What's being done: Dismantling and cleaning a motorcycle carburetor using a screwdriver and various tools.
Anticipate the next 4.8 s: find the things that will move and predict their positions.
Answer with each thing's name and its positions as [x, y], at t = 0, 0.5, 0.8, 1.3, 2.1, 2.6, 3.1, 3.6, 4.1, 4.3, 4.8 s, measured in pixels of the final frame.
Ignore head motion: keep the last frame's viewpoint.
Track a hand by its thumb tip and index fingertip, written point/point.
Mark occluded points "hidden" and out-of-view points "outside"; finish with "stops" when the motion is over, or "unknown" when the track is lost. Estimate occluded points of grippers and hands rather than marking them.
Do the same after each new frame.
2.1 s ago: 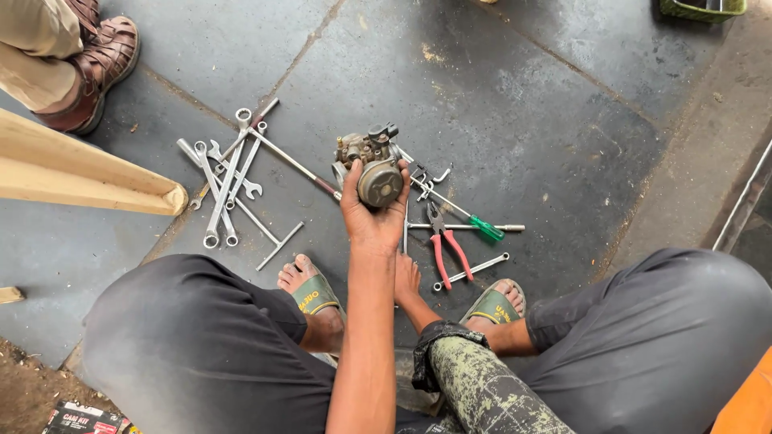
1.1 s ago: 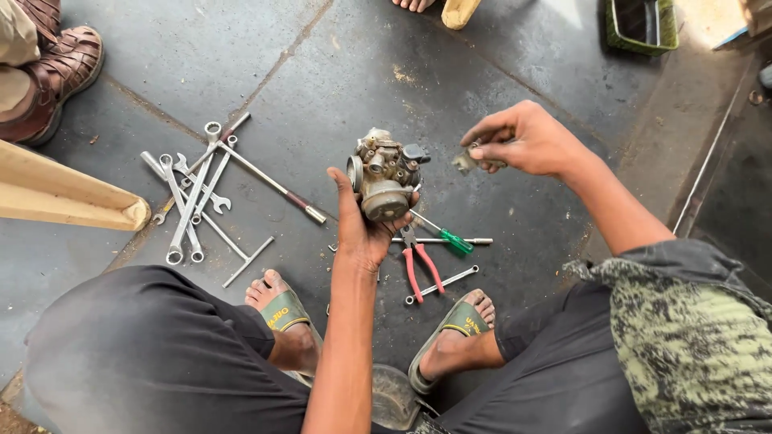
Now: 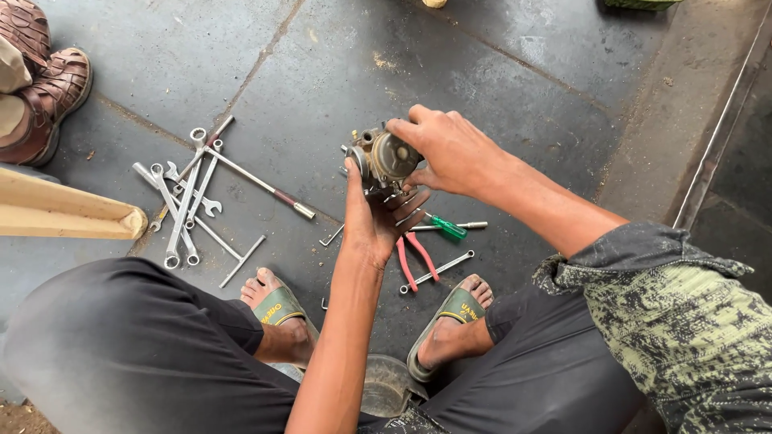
metal carburetor: [386, 162] [399, 173] [390, 178] [400, 174] [403, 171] [398, 167] [389, 161] [389, 162] [389, 161] [390, 160] [382, 161]
small metal bracket: hidden hidden [422, 148] [424, 142] [413, 135] [394, 121] [397, 124] [387, 133] [390, 122] [388, 125] [389, 136]
left hand: [342, 165]/[397, 176] [423, 207]/[386, 143] [393, 184]/[381, 159] [395, 171]/[386, 147] [399, 175]/[391, 150] [400, 162]/[382, 147] [391, 159]/[370, 143] [377, 156]/[369, 138] [354, 150]/[370, 139] [375, 157]/[371, 140] [374, 155]/[361, 142]
right hand: [411, 185]/[389, 126] [424, 198]/[401, 143] [432, 151]/[414, 127] [438, 141]/[410, 122] [423, 145]/[426, 127] [406, 135]/[411, 124] [405, 144]/[410, 134] [398, 149]/[402, 139] [400, 138]/[407, 129] [398, 140]/[404, 134] [402, 144]/[401, 132]

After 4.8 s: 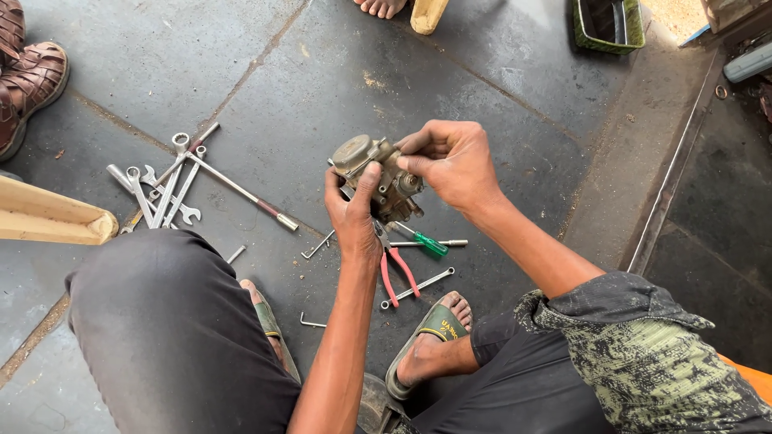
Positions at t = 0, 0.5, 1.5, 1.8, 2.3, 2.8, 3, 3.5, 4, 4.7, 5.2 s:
metal carburetor: [379, 178] [378, 177] [381, 178] [380, 179] [391, 180] [398, 185] [399, 184] [393, 183] [384, 181] [375, 177] [375, 179]
small metal bracket: [388, 154] [400, 145] [398, 144] [397, 144] [403, 138] [403, 137] [404, 137] [400, 139] [394, 144] stops
left hand: [374, 172]/[358, 158] [375, 173]/[353, 162] [412, 181]/[359, 164] [394, 174]/[352, 162] [368, 159]/[362, 162] [361, 162]/[370, 170] [360, 162]/[371, 171] [362, 170]/[362, 171] [381, 172]/[354, 164] [384, 169]/[347, 162] [384, 171]/[347, 163]
right hand: [401, 163]/[400, 151] [413, 157]/[421, 147] [412, 154]/[430, 153] [411, 152]/[426, 149] [418, 148]/[436, 144] [418, 148]/[436, 143] [418, 149]/[436, 143] [412, 151]/[430, 151] [404, 154]/[416, 150] stops

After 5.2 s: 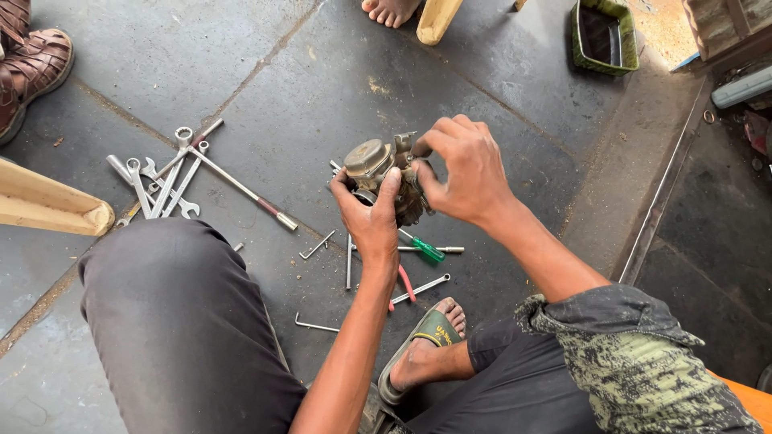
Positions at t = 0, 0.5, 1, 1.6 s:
metal carburetor: [385, 181] [383, 184] [349, 188] [267, 207]
small metal bracket: [404, 146] [398, 151] [367, 159] [261, 171]
left hand: [395, 173]/[357, 164] [390, 172]/[351, 166] [354, 176]/[321, 170] [257, 194]/[236, 195]
right hand: [420, 160]/[425, 153] [406, 161]/[417, 157] [377, 171]/[387, 167] [341, 227]/[347, 225]

